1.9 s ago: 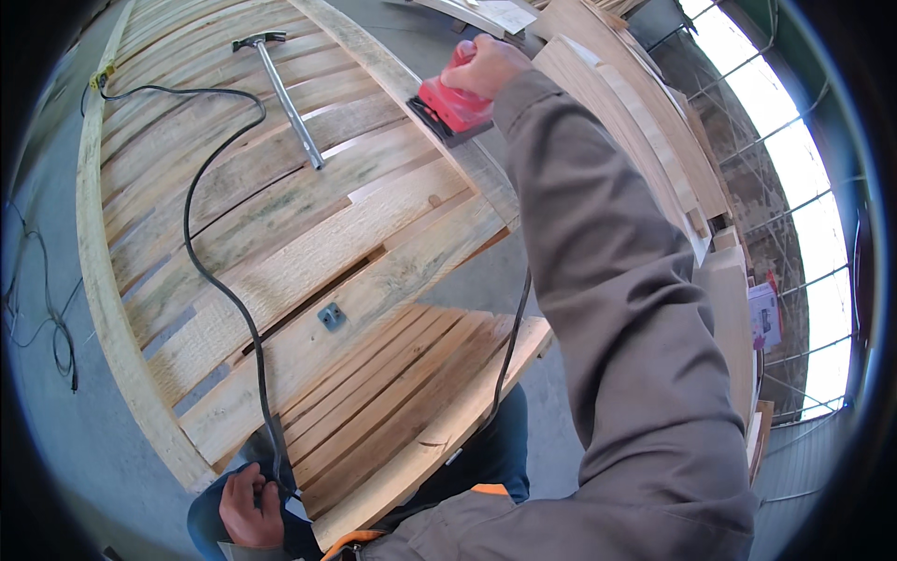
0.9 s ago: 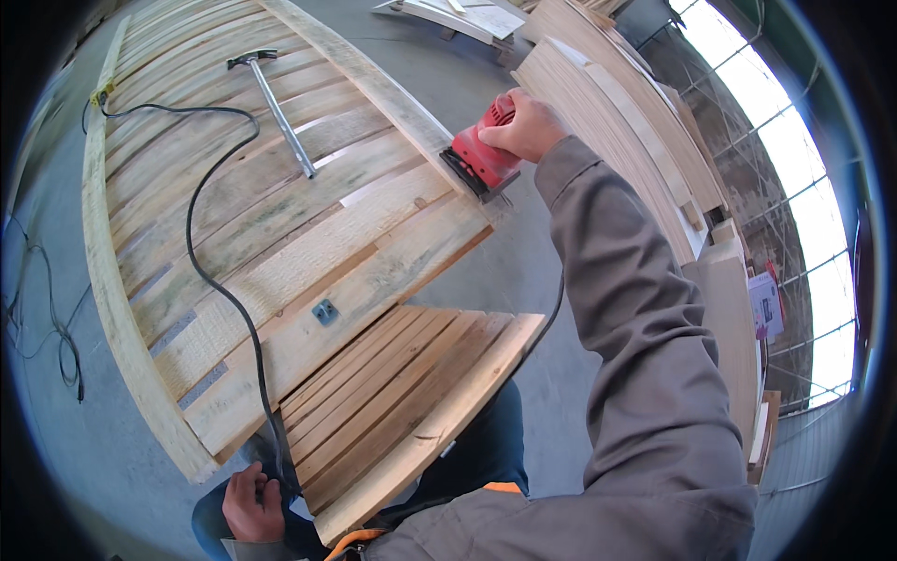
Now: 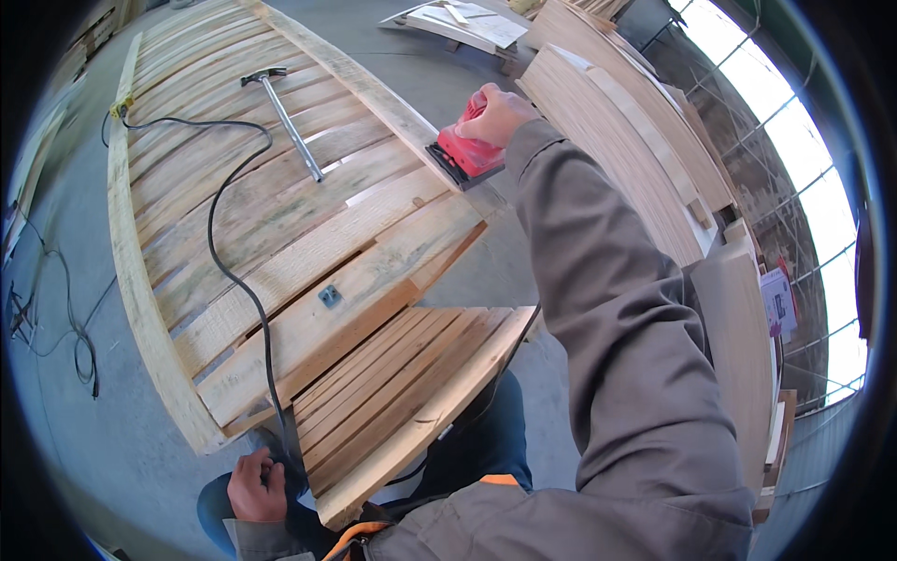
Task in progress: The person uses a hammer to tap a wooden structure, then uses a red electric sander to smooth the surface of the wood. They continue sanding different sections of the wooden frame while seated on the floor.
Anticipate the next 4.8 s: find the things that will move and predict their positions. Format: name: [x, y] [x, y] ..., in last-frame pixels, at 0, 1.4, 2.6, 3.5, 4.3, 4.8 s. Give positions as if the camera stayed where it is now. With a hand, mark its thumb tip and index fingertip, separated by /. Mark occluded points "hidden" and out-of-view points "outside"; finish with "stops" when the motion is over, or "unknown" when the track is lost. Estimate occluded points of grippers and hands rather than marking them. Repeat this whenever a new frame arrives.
red electric sander: [465, 147] [499, 167] [503, 176] [495, 170] [507, 183] [461, 138]
left hand: [277, 470]/[265, 454] [275, 470]/[263, 454] [223, 509]/[204, 497] stops
right hand: [459, 128]/[479, 104] [496, 148]/[515, 123] [501, 157]/[518, 128] [491, 149]/[510, 121] [507, 159]/[525, 133] [457, 117]/[477, 90]

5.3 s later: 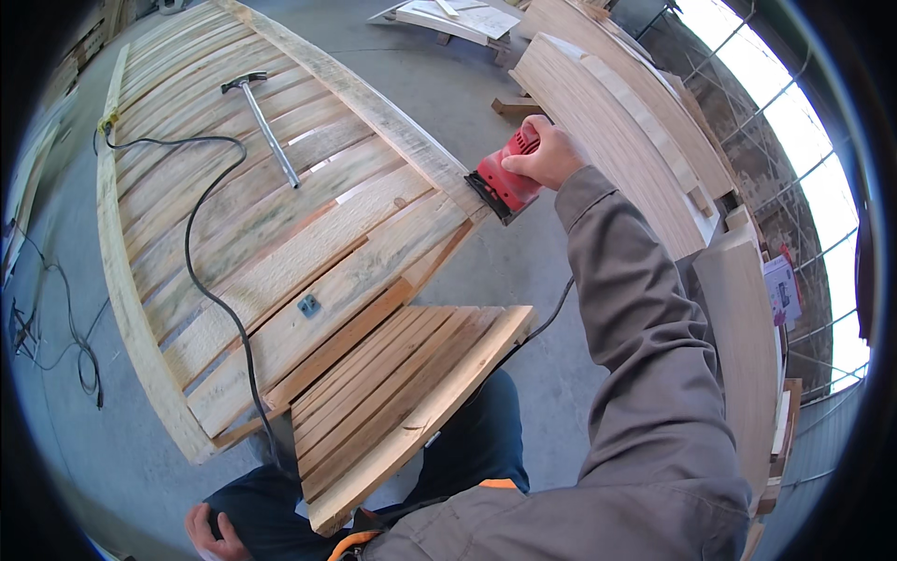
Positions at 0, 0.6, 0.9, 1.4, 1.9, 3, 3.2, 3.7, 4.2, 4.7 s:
red electric sander: [506, 178] [427, 116] [456, 157] [462, 163] [431, 133] [428, 114] [435, 125] [470, 138] [462, 126] [486, 153]
left hand: [221, 512]/[207, 503] [222, 512]/[207, 504] [223, 514]/[207, 505] [222, 516]/[207, 508] [222, 511]/[209, 502] [224, 519]/[209, 508] [226, 519]/[211, 509] outside outside [267, 557]/[236, 542]
right hand: [505, 159]/[521, 129] [419, 97]/[437, 73] [450, 134]/[468, 102] [458, 142]/[472, 111] [425, 110]/[443, 84] [417, 94]/[440, 68] [425, 106]/[449, 80] [460, 113]/[472, 90] [451, 99]/[464, 79] [477, 134]/[496, 109]

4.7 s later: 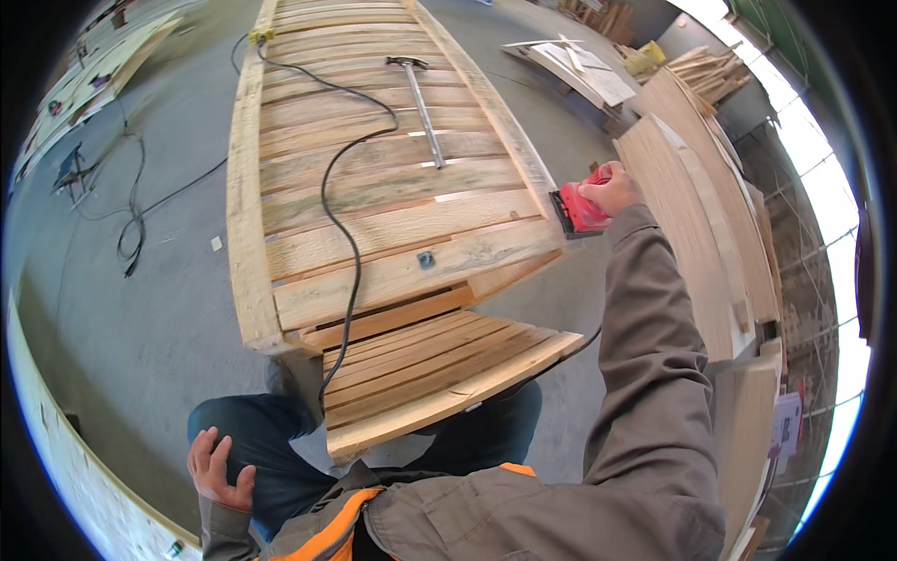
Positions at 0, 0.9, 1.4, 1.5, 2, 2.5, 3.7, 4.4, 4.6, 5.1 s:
red electric sander: [583, 205] [578, 197] [575, 198] [576, 205] [671, 222] [575, 237] [505, 241] [484, 247] [518, 236] [475, 243]
left hand: [247, 470]/[222, 444] [231, 459]/[218, 438] [234, 453]/[221, 435] [234, 450]/[220, 434] [235, 442]/[223, 420] [227, 454]/[215, 433] [335, 410]/[331, 379] [336, 391]/[330, 354] [340, 392]/[336, 356] [350, 414]/[343, 374]
right hand: [582, 187]/[603, 172] [577, 180]/[597, 162] [564, 196]/[576, 177] [571, 204]/[588, 187] [680, 211]/[704, 195] [583, 222]/[607, 193] [511, 228]/[534, 183] [492, 229]/[515, 185] [517, 217]/[541, 185] [472, 221]/[501, 182]

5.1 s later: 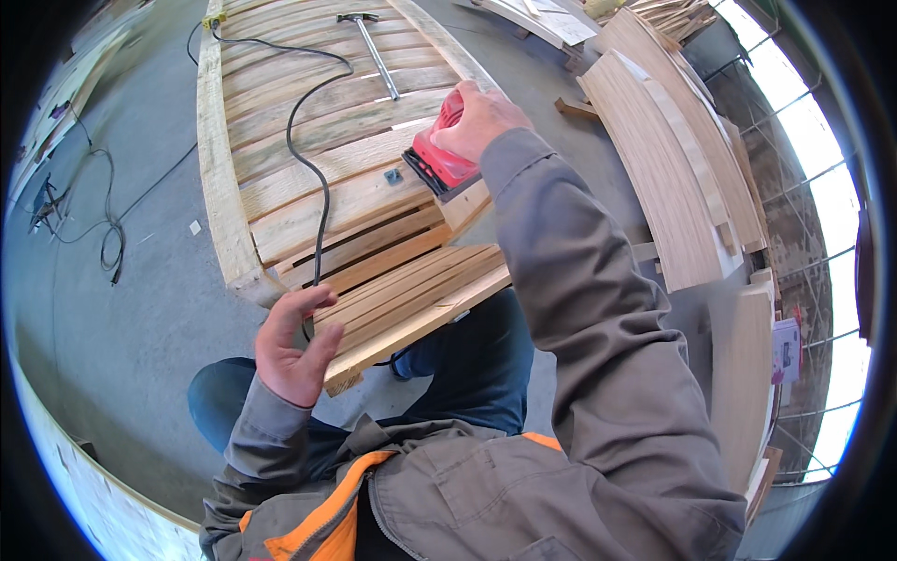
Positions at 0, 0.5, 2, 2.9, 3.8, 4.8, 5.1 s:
red electric sander: [443, 157] [437, 149] [480, 150] [446, 155] [431, 160] [471, 149] [438, 165]
left hand: [338, 331]/[327, 289] [363, 361]/[365, 328] [309, 385]/[302, 369] stops
right hand: [437, 134]/[460, 99] [434, 129]/[451, 95] [468, 128]/[504, 101] [444, 133]/[479, 102] [429, 139]/[466, 101] [466, 129]/[500, 104] [436, 146]/[468, 111]

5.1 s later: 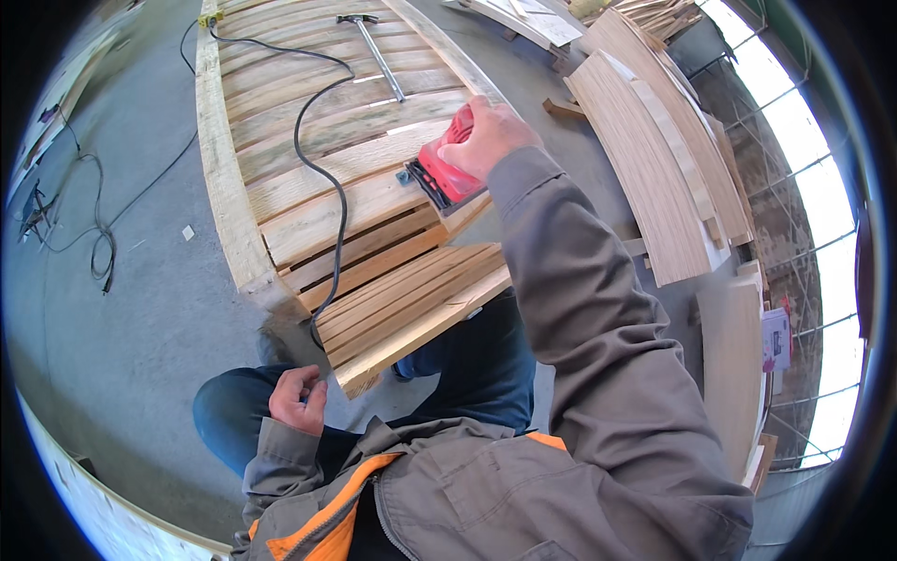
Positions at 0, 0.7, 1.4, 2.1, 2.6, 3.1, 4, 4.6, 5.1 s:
red electric sander: [447, 167] [464, 152] [481, 146] [441, 158] [504, 143] [476, 150] [511, 140] [441, 164] [515, 144]
right hand: [447, 148]/[476, 114] [462, 133]/[489, 102] [477, 122]/[507, 100] [439, 135]/[467, 107] [498, 119]/[525, 101] [475, 128]/[502, 104] [504, 118]/[531, 101] [440, 140]/[464, 112] [511, 122]/[533, 108]

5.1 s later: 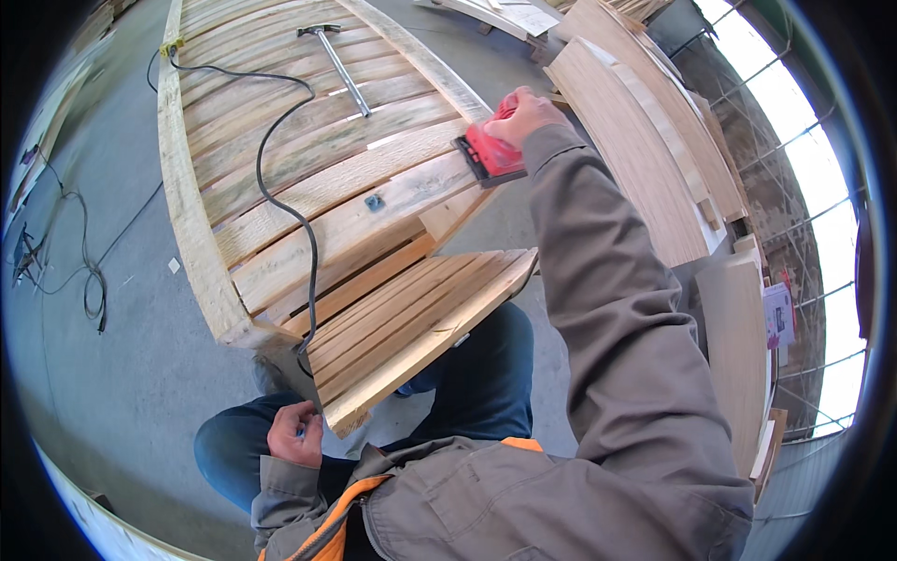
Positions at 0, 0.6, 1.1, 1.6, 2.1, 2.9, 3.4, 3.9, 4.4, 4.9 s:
red electric sander: [493, 147] [483, 145] [412, 179] [477, 155] [478, 171] [472, 170] [462, 172] [430, 184] [432, 173] [458, 164]
right hand: [487, 124]/[510, 106] [478, 124]/[501, 103] [409, 153]/[431, 122] [476, 135]/[502, 104] [483, 156]/[495, 110] [486, 168]/[464, 117] [479, 172]/[454, 122] [448, 185]/[418, 131] [435, 171]/[416, 119] [461, 152]/[449, 111]

